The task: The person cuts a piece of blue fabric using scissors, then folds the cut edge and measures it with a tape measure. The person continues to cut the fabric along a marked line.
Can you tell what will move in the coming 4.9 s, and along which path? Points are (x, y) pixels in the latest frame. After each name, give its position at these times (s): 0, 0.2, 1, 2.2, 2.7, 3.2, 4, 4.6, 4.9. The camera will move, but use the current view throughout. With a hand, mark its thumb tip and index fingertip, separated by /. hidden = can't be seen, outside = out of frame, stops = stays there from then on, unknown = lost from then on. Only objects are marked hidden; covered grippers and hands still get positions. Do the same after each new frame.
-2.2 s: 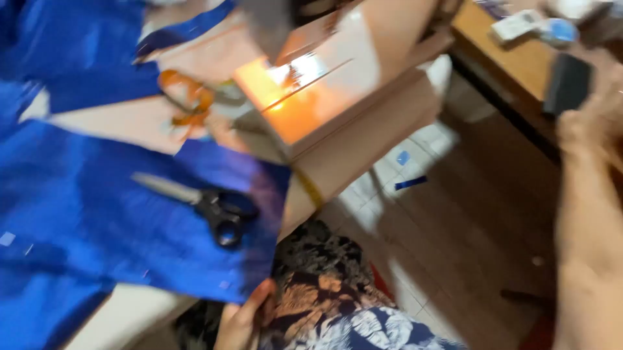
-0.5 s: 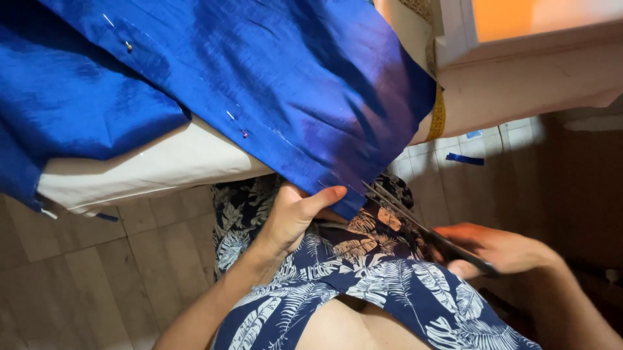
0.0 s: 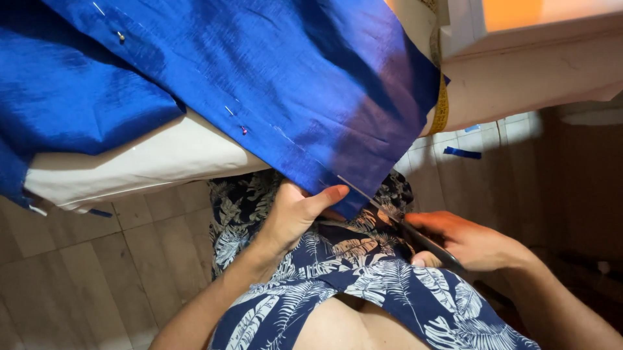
black-handled scissors: (404, 226) (405, 223) (403, 222) (395, 216) (385, 210) (397, 217) (384, 210) (375, 203) (369, 198)
left hand: (348, 188)/(348, 179) (348, 187)/(350, 178) (347, 191)/(349, 184) (352, 194)/(353, 188) (354, 201)/(348, 179) (302, 165)/(309, 169) (306, 168)/(313, 168) (310, 172)/(316, 170) (319, 175)/(323, 173)
right hand: (412, 260)/(392, 241) (411, 258)/(403, 249) (408, 257)/(425, 252) (400, 251)/(406, 247) (382, 247)/(404, 239) (403, 251)/(420, 247) (385, 245)/(406, 243) (376, 239)/(398, 238) (368, 236)/(393, 232)

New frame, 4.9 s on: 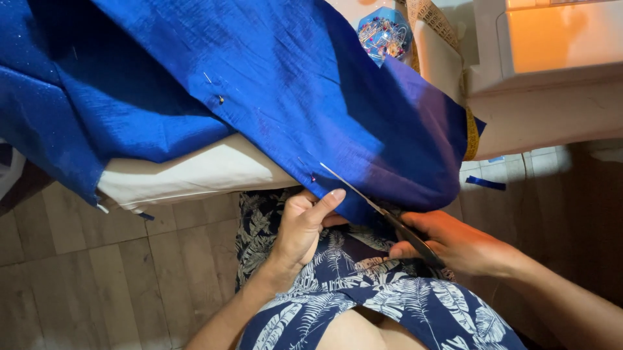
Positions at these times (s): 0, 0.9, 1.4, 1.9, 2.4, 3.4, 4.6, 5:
black-handled scissors: (389, 217) (385, 217) (380, 214) (381, 210) (377, 207) (362, 197) (342, 189) (325, 190)
blue satin fabric piece: (326, 112) (321, 116) (322, 114) (324, 111) (323, 101) (317, 99) (301, 97) (294, 109)
left hand: (343, 192)/(346, 190) (314, 171)/(316, 179) (317, 172)/(319, 178) (310, 170)/(314, 171) (273, 143)/(272, 156) (277, 142)/(275, 158) (239, 118)/(245, 122) (238, 134)/(243, 145)
right hand: (387, 252)/(413, 250) (387, 256)/(406, 249) (379, 251)/(400, 247) (378, 246)/(397, 244) (374, 243)/(395, 239) (361, 236)/(379, 234) (343, 229)/(366, 225) (328, 230)/(340, 222)

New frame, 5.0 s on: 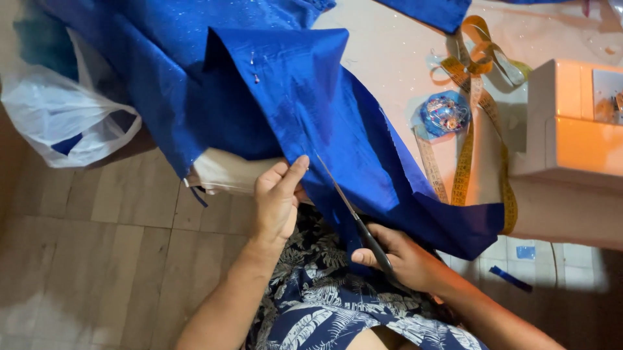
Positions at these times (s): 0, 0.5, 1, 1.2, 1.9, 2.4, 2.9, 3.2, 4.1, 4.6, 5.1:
black-handled scissors: (357, 221) (353, 218) (348, 209) (347, 210) (339, 205) (333, 204) (327, 198) (325, 205) (317, 199) stops
blue satin fabric piece: (350, 151) (344, 152) (343, 150) (346, 152) (343, 153) (341, 154) (338, 154) (335, 157) (332, 157) (332, 154) (328, 153)
left hand: (305, 159)/(305, 168) (306, 161)/(303, 175) (305, 158)/(309, 165) (288, 134)/(295, 131) (287, 143)/(292, 144) (285, 150)/(285, 160) (286, 158)/(288, 166) (271, 142)/(277, 129) (273, 154)/(274, 160) (278, 159)/(273, 176) (272, 158)/(276, 152)
right hand: (353, 254)/(363, 252) (346, 250)/(364, 252) (342, 245)/(357, 248) (341, 246)/(357, 249) (331, 241)/(347, 244) (321, 234)/(336, 241) (317, 230)/(331, 234) (315, 237)/(330, 242) (307, 232)/(321, 233) (305, 225)/(319, 229) (306, 230)/(322, 235)

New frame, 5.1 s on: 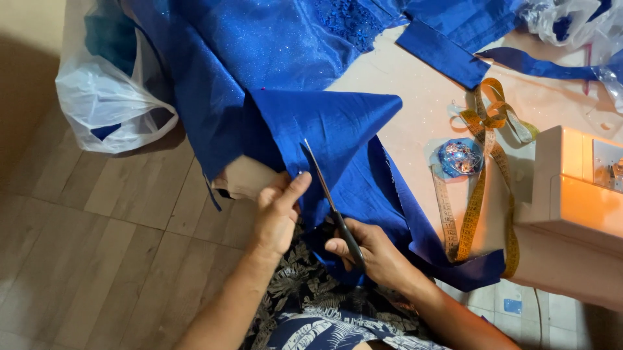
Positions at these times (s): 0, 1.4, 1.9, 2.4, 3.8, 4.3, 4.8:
black-handled scissors: (336, 213) (328, 210) (331, 229) (328, 224) (345, 227) stops
blue satin fabric piece: (358, 175) (353, 172) (352, 181) (352, 181) (364, 184) stops
left hand: (308, 172)/(309, 167) (291, 170)/(290, 177) (273, 150)/(280, 143) (278, 158)/(280, 169) (292, 146)/(299, 148) (293, 151)/(300, 152) (287, 143)/(291, 143)
right hand: (325, 244)/(339, 251) (319, 243)/(332, 246) (320, 262)/(340, 264) (317, 259)/(333, 261) (336, 265)/(349, 260) (336, 263)/(357, 261) (336, 263)/(359, 263)

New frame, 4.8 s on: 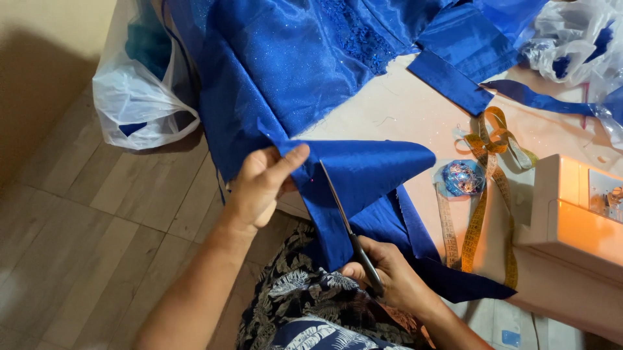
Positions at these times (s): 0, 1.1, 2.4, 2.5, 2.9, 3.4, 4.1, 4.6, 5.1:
black-handled scissors: (351, 234) (370, 238) (364, 235) (363, 236) (363, 231) (363, 230) (361, 229) (359, 215) (358, 207)
blue satin fabric piece: (377, 194) (392, 197) (393, 199) (392, 199) (392, 201) (395, 202) (397, 200) stops
left hand: (306, 150)/(309, 151) (337, 169)/(335, 145) (342, 173)/(338, 147) (327, 151)/(330, 139) (324, 155)/(327, 156) (328, 163)/(333, 154) (324, 131)/(330, 124) (331, 138)/(337, 132) (332, 142)/(338, 137)
right hand: (343, 268)/(364, 271) (359, 270)/(358, 262) (351, 262)/(369, 264) (352, 264)/(374, 266) (350, 260)/(360, 259) (350, 260)/(367, 261) (350, 261)/(372, 261) (345, 250)/(366, 252) (344, 241)/(371, 243)

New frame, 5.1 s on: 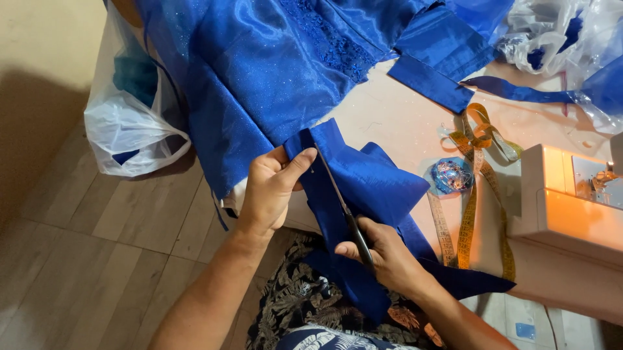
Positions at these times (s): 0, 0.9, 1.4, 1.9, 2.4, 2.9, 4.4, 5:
black-handled scissors: (348, 212) (343, 204) (342, 200) (387, 110) (386, 93) (316, 205) (429, 78) (442, 89)
blue satin fabric piece: (384, 200) (389, 195) (386, 189) (377, 187) (371, 186) (381, 174) (381, 174) (389, 176)
narrow pinned blue fabric strip: hidden (329, 233) (327, 224) (323, 225) (319, 226) (307, 218) (323, 226) (342, 240)
left hand: (313, 152)/(319, 146) (308, 145)/(314, 140) (321, 141)/(321, 146) (292, 146)/(294, 145) (292, 151)/(290, 146) (287, 154)/(286, 149) (303, 177)/(314, 175) (293, 188)/(309, 191)
right hand: (335, 247)/(364, 247) (331, 236)/(351, 236) (326, 227)/(340, 231) (370, 142)/(381, 129) (364, 135)/(384, 130) (303, 240)/(330, 234) (437, 104)/(444, 98) (385, 109)/(402, 116)

